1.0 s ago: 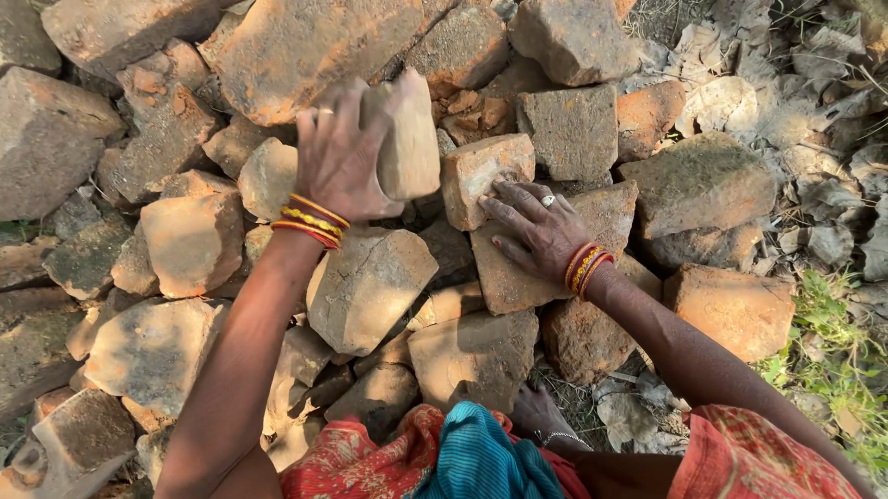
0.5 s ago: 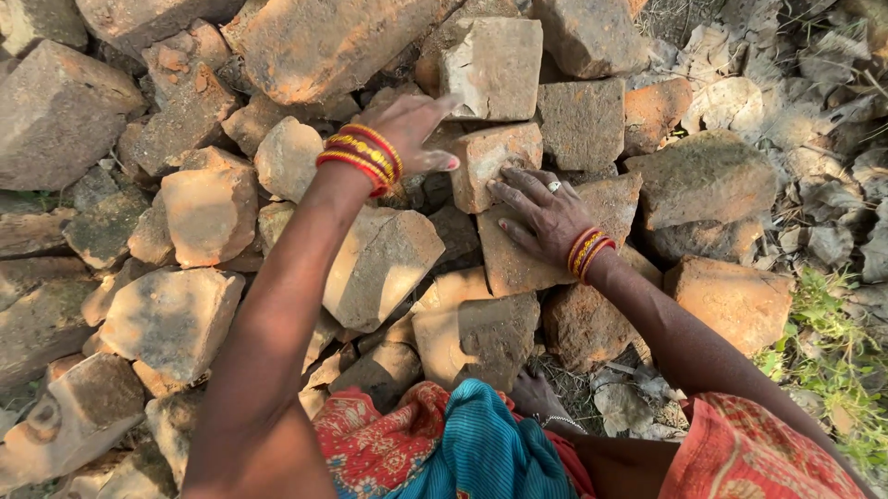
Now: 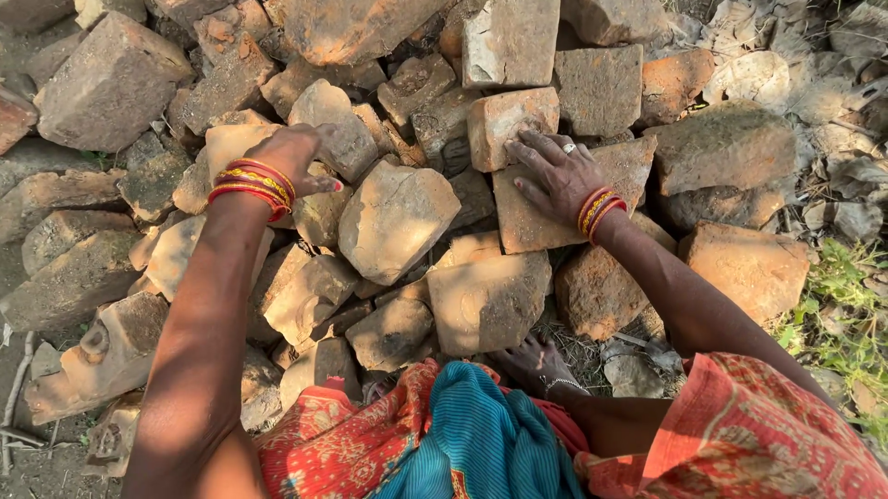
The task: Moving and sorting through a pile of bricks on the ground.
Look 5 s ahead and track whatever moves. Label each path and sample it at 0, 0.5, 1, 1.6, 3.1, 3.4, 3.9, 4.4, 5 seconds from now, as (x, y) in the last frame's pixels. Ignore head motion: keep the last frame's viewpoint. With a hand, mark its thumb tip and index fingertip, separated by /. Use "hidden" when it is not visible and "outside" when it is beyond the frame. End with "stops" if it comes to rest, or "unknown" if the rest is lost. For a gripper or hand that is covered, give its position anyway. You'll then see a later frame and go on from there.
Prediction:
large pale broken brick: (397, 219) (411, 219) (422, 222) (423, 234) stops
small gray brick chunk: (334, 128) (334, 128) (334, 128) (343, 133) (387, 152) stops
left hand: (330, 188)/(336, 124) (423, 257)/(379, 160) (425, 268)/(401, 156) (319, 185)/(339, 106) (322, 256)/(316, 197) (269, 275)/(275, 247) (265, 313)/(261, 243) (373, 421)/(389, 356) (381, 479)/(406, 431)

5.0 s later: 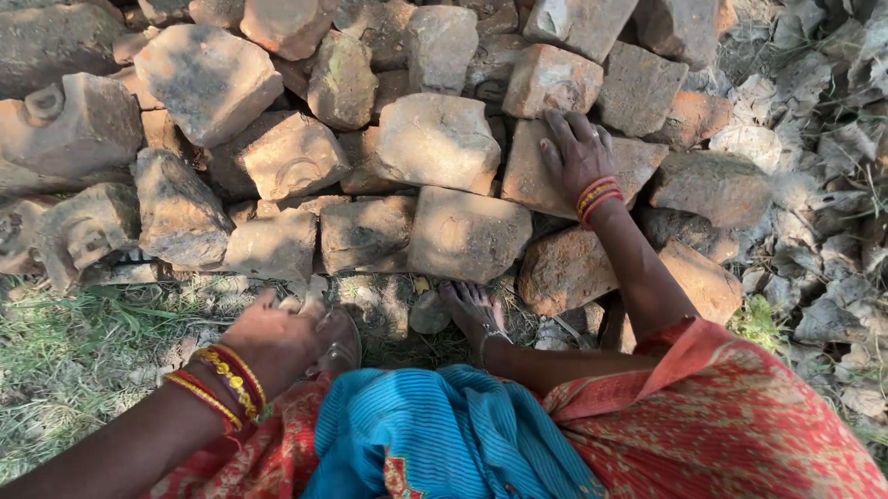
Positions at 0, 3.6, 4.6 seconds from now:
orange half brick: (289, 21) hidden (420, 74)
tan brick piece with curved imprint: (291, 157) (324, 181) (317, 176)
left hand: (315, 360)/(354, 328) (356, 209)/(366, 157) (280, 281)/(291, 237)

